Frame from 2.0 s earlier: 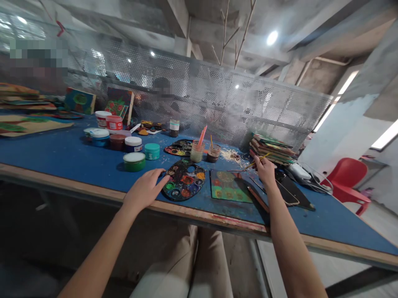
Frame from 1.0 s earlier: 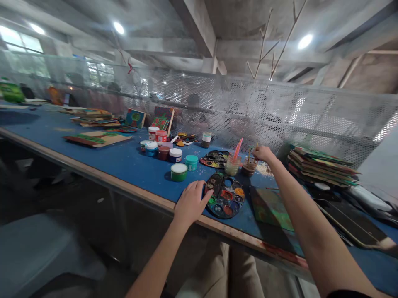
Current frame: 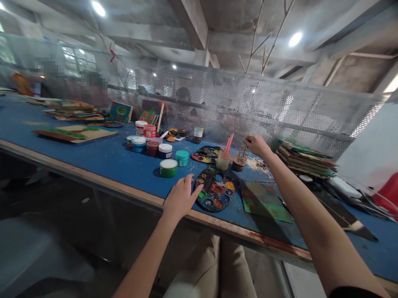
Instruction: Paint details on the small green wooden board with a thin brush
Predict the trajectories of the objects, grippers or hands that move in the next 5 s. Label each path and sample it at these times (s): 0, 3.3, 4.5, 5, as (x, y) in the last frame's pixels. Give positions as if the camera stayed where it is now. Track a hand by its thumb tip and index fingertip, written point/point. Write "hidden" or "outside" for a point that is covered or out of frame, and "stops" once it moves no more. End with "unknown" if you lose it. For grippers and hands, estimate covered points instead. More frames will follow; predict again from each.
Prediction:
thin yellow paintbrush: (246, 144) (317, 209) (323, 212) (328, 209)
left hand: (201, 184)/(194, 177) (236, 180)/(238, 184) (235, 174)/(233, 198) (260, 220)/(241, 221)
right hand: (244, 141)/(245, 146) (315, 211)/(310, 201) (327, 219)/(321, 209) (331, 221)/(327, 213)

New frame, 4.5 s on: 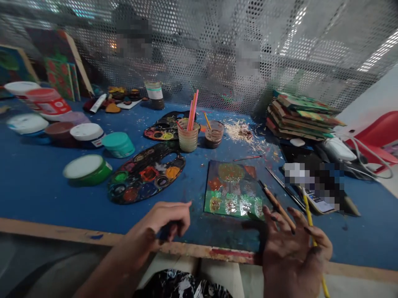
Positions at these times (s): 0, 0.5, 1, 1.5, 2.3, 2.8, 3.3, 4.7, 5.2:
thin yellow paintbrush: (313, 234) (323, 236) (314, 248) (252, 258) (259, 260) (263, 261) (280, 262) (252, 188) (220, 184)
left hand: (154, 238)/(175, 243) outside/(186, 281) (198, 222)/(197, 221) (185, 214)/(193, 214) (186, 219)/(195, 215) (186, 218)/(195, 214) (185, 217)/(195, 213) (185, 220)/(193, 219) (204, 250)/(204, 219)
right hand: (316, 243)/(312, 234) (324, 257)/(321, 245) (305, 253)/(301, 245) (261, 288)/(241, 268) unknown

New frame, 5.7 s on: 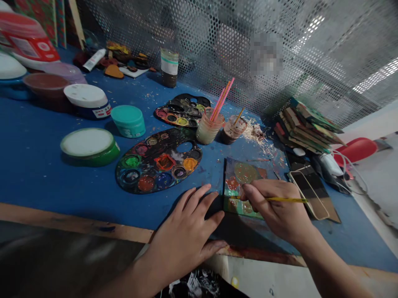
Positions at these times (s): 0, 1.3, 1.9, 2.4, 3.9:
thin yellow paintbrush: (269, 199) (242, 109) (263, 99) (306, 123) (294, 206)
left hand: (227, 244)/(224, 215) (209, 223)/(215, 221) (209, 224)/(213, 222) (205, 224)/(213, 225) unknown
right hand: (245, 186)/(254, 209) (234, 109)/(241, 119) (251, 94)/(259, 109) (339, 115)/(316, 125) (322, 220)/(302, 216)

